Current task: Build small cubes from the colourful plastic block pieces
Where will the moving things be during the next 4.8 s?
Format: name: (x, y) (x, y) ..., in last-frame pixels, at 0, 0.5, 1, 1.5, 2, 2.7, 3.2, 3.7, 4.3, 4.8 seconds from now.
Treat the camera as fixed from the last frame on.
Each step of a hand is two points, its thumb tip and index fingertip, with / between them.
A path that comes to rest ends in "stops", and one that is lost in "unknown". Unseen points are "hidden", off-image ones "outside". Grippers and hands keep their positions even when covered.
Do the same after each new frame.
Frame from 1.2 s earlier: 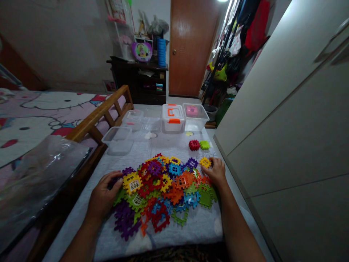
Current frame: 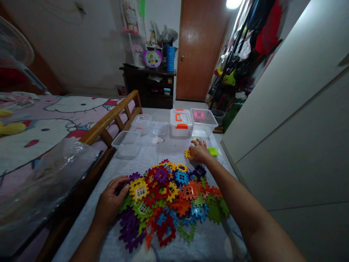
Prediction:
right hand: (190, 160)/(189, 152) (192, 157)/(190, 146) (192, 159)/(189, 151) (193, 157)/(189, 146) (205, 172)/(202, 166) (201, 174)/(201, 173) (205, 174)/(204, 174) (202, 174)/(206, 176) (209, 170)/(210, 171) (205, 175)/(206, 172)

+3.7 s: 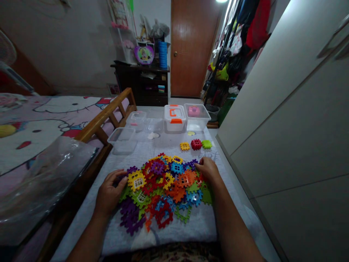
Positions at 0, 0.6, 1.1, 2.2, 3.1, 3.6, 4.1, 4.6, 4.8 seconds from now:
stack of purple block pieces: (194, 163) (200, 160) (200, 162) (190, 164) (203, 163) stops
right hand: (196, 165)/(200, 166) (203, 161)/(204, 161) (200, 165)/(201, 163) (194, 162)/(195, 167) (203, 167)/(208, 160) (200, 167)/(205, 161) (201, 166)/(205, 160) (202, 165)/(207, 159) (201, 168)/(205, 161)

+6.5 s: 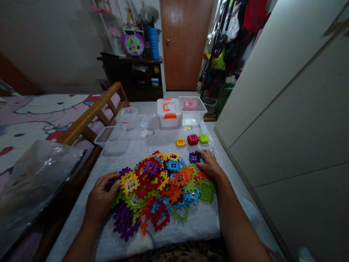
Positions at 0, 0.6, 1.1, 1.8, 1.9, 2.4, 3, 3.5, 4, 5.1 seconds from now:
stack of purple block pieces: (195, 157) (195, 158) (185, 143) (169, 144) stops
light blue window block piece: (173, 166) (173, 166) (173, 166) (173, 166) (173, 166) (173, 166) (173, 166) (172, 167) (174, 168) (199, 160)
right hand: (198, 164)/(195, 152) (197, 163)/(194, 154) (187, 150)/(184, 140) (175, 142)/(173, 129) (177, 137)/(176, 125) (171, 150)/(169, 142) (177, 152)/(175, 143) (174, 162)/(173, 158) (178, 169)/(175, 163) (198, 158)/(199, 151)

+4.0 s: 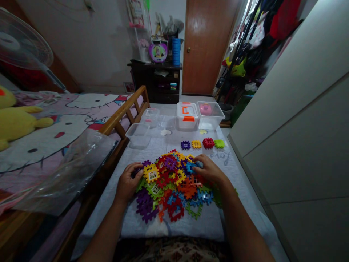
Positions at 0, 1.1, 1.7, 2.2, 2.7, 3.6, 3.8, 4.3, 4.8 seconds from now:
light blue window block piece: (190, 167) (214, 163) stops
purple open-frame block piece: hidden hidden hidden hidden (191, 165) (203, 163) (204, 167) hidden hidden
left hand: (142, 170)/(143, 168) (142, 170)/(142, 168) (144, 167)/(144, 163) (166, 168)/(171, 166) (170, 172)/(173, 163) (145, 162)/(146, 160) (144, 161)/(145, 160) (144, 162)/(144, 162) (143, 162)/(143, 162)
right hand: (194, 169)/(191, 162) (213, 161)/(214, 155) (198, 165)/(196, 164) (197, 164)/(195, 161) (195, 167)/(187, 159) (207, 162)/(205, 161) (206, 165)/(203, 165) (187, 156)/(184, 154) (186, 155)/(184, 155)

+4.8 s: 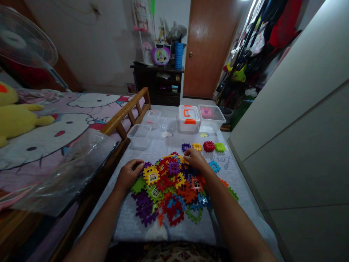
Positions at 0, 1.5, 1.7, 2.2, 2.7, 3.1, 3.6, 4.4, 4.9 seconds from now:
yellow open-frame block piece: (185, 159) (200, 160) stops
right hand: (187, 157)/(185, 157) (204, 156)/(199, 154) (204, 156)/(201, 156) (185, 160)/(183, 155) (185, 159)/(184, 158) (204, 153)/(205, 153) (204, 165)/(202, 164) (204, 163)/(204, 158) (202, 162)/(203, 157)

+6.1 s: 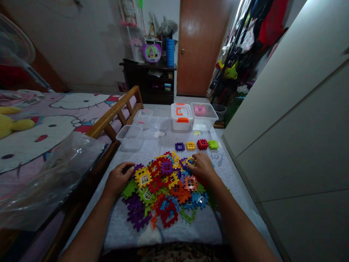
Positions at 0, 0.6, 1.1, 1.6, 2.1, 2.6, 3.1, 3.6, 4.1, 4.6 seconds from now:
yellow open-frame block piece: (191, 161) (202, 159) (202, 158) (202, 158) (193, 145) (190, 144) stops
right hand: (188, 164)/(193, 161) (205, 156)/(209, 151) (201, 161)/(204, 156) (200, 162)/(205, 157) (189, 147)/(197, 143) (187, 145)/(194, 143) (192, 151)/(187, 139) (191, 150)/(189, 143) stops

